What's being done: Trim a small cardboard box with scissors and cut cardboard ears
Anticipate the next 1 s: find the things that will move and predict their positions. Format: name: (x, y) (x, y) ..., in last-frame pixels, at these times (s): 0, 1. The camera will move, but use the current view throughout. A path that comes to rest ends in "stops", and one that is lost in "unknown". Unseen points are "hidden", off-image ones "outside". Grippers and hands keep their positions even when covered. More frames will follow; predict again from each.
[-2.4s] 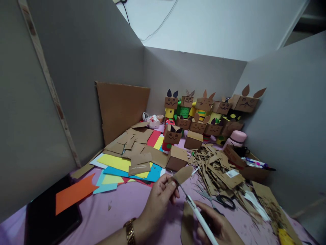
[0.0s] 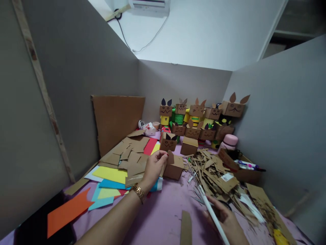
white-handled scissors: (208, 204) (202, 201)

